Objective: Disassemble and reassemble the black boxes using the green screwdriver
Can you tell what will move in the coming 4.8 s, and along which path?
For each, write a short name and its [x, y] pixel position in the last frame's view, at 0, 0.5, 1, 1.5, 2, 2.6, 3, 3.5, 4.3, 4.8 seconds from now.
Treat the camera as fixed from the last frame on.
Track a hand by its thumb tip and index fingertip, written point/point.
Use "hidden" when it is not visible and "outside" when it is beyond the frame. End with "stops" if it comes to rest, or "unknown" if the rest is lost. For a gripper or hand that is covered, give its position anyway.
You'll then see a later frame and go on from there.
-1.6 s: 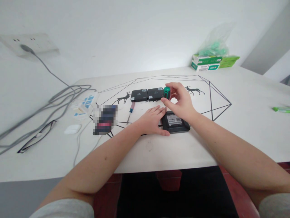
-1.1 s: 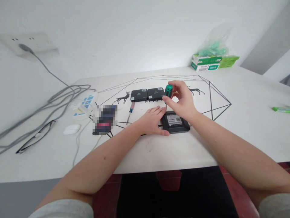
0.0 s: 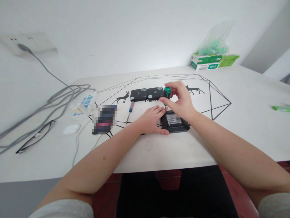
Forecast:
green and black screwdriver: [167, 96] [167, 95] [169, 96] [168, 96] [167, 95] [166, 95] [167, 95] [167, 94] [181, 101] [186, 103]
small red and blue screwdriver: [130, 110] [130, 110] [130, 110] [130, 110] [130, 110] [130, 110] [130, 110] [130, 110] [139, 103] [144, 100]
black box cover with label and metal plate: [174, 121] [174, 121] [174, 120] [174, 121] [174, 121] [174, 121] [174, 121] [174, 121] [173, 121] [162, 116]
left hand: [170, 136]/[168, 109] [169, 135]/[167, 109] [169, 136]/[167, 109] [169, 135]/[167, 109] [169, 134]/[168, 109] [169, 135]/[166, 110] [170, 136]/[166, 109] [168, 133]/[164, 109] [138, 95]/[136, 97] [143, 94]/[136, 88]
right hand: [161, 99]/[164, 87] [164, 98]/[167, 85] [166, 97]/[169, 84] [168, 95]/[169, 84] [166, 97]/[166, 85] [164, 97]/[163, 85] [164, 96]/[163, 87] [165, 95]/[165, 85] [175, 113]/[171, 100] [162, 130]/[155, 109]

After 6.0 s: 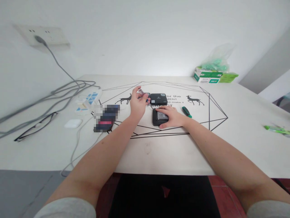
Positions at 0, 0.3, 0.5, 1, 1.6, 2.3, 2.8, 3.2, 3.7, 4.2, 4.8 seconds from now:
small red and blue screwdriver: [145, 97] [145, 96] [147, 97] [142, 101] [144, 101] [146, 105] [147, 107] [144, 108] [139, 111] [134, 114] [134, 114]
black box shell: hidden hidden hidden hidden hidden [159, 127] [160, 127] [159, 126] [158, 124] [161, 121] [161, 121]
left hand: [147, 94]/[141, 87] [148, 94]/[142, 86] [149, 95]/[145, 86] [145, 99]/[136, 90] [146, 99]/[137, 91] [150, 104]/[144, 97] [151, 106]/[146, 98] unknown
right hand: [159, 129]/[155, 110] [159, 129]/[155, 110] [159, 129]/[155, 110] [159, 129]/[155, 110] [159, 129]/[155, 110] [164, 131]/[155, 113] [164, 131]/[154, 112] [162, 132]/[155, 112] [159, 129]/[153, 113] [162, 127]/[161, 112] [163, 124]/[159, 110]

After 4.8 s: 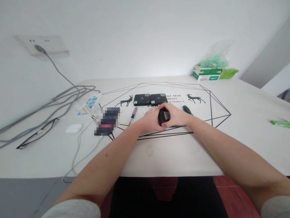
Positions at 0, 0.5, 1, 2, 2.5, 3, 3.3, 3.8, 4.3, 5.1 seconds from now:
black box cover with label and metal plate: [165, 116] [168, 105] [172, 107] [170, 110] [174, 106] [175, 114] [180, 126] [169, 137] stops
black box shell: [162, 121] [171, 122] [169, 124] [169, 124] [169, 124] [169, 124] [168, 117] [163, 115] stops
green circuit board: hidden [169, 122] [169, 122] [169, 122] [169, 122] [169, 122] [169, 122] [169, 122] [162, 115] [162, 116]
left hand: [165, 129]/[163, 109] [171, 124]/[161, 102] [161, 100]/[162, 101] [146, 103]/[148, 103] [158, 106]/[159, 108] [163, 113]/[165, 115] [164, 129]/[162, 115] [157, 125]/[155, 114] [157, 121]/[155, 111] [158, 122]/[155, 111]
right hand: [164, 124]/[159, 110] [166, 110]/[164, 96] [185, 94]/[169, 98] [178, 96]/[171, 101] [182, 94]/[175, 97] [174, 103]/[173, 103] [185, 119]/[178, 115] [178, 126]/[175, 123] [172, 122]/[173, 122] [156, 114]/[155, 114]

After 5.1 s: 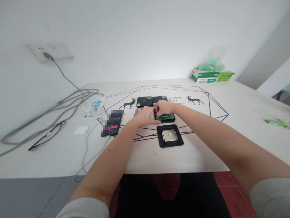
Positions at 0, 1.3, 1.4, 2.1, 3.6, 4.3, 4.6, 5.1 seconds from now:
green circuit board: [165, 116] [188, 110] [186, 112] [181, 119] stops
left hand: [160, 123]/[157, 112] [155, 122]/[153, 101] [155, 122]/[153, 101] [156, 121]/[157, 103] [166, 144]/[166, 127] [165, 148]/[166, 129] stops
right hand: [159, 115]/[157, 115] [182, 105]/[182, 103] [180, 106]/[181, 104] [184, 104]/[186, 103] [166, 111]/[160, 102] [162, 113]/[161, 107] [168, 109]/[163, 106] [163, 114]/[164, 107]

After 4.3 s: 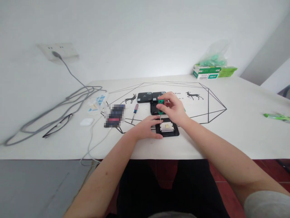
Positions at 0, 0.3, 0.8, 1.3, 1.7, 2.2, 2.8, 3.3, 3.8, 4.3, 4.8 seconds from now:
right hand: [158, 105]/[158, 100] [163, 102]/[159, 100] [159, 107]/[161, 100] [159, 105]/[161, 98] [159, 107]/[161, 97] [161, 107]/[163, 96] [167, 103]/[162, 96] [162, 105]/[161, 96] [162, 105]/[161, 95] [167, 104]/[162, 93] [166, 104]/[163, 94]

